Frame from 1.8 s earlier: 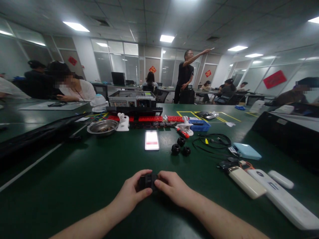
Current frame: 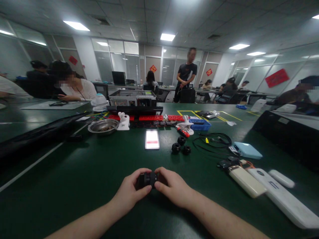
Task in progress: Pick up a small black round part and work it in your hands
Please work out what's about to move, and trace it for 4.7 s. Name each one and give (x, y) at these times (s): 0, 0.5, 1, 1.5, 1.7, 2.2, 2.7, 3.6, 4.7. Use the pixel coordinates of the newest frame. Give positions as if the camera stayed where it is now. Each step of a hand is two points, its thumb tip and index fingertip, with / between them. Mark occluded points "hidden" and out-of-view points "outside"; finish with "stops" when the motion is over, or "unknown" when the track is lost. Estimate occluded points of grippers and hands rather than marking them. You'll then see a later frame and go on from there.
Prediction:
right hand: (154, 184)/(155, 177) (154, 196)/(155, 177) (155, 181)/(159, 186) (155, 180)/(157, 185) (154, 184)/(157, 184) (155, 180)/(159, 188) (153, 188)/(155, 178) (156, 180)/(157, 185) (155, 189)/(154, 176)

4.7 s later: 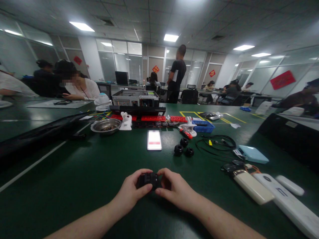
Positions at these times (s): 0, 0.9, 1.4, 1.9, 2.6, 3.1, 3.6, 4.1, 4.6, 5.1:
left hand: (152, 184)/(152, 173) (152, 190)/(153, 173) (152, 186)/(153, 174) (152, 187)/(153, 172) (153, 190)/(153, 173) stops
right hand: (157, 192)/(157, 178) (160, 180)/(159, 184) (157, 189)/(157, 177) (156, 190)/(157, 183) (156, 188)/(157, 182) (158, 183)/(160, 187) (158, 184)/(157, 181) (156, 196)/(156, 179) (157, 187)/(158, 184) (159, 181)/(160, 185)

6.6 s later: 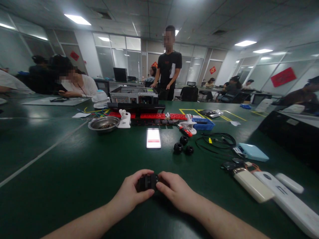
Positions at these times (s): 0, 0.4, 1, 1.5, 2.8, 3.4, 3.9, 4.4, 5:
right hand: (157, 184)/(159, 186) (156, 192)/(155, 176) (155, 195)/(155, 178) (157, 186)/(158, 187) (157, 185)/(157, 183) (157, 182)/(159, 188) (156, 189)/(155, 176) (157, 191)/(155, 179) (157, 181)/(157, 185)

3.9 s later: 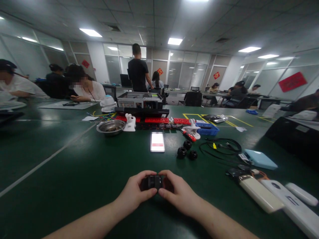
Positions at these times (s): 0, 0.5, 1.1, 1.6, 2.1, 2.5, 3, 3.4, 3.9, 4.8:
right hand: (160, 191)/(159, 178) (161, 194)/(159, 182) (161, 183)/(161, 188) (161, 185)/(158, 180) (161, 192)/(158, 180) (162, 183)/(160, 181) (160, 193)/(158, 180) (161, 186)/(160, 184) (161, 186)/(160, 184) (159, 193)/(160, 185)

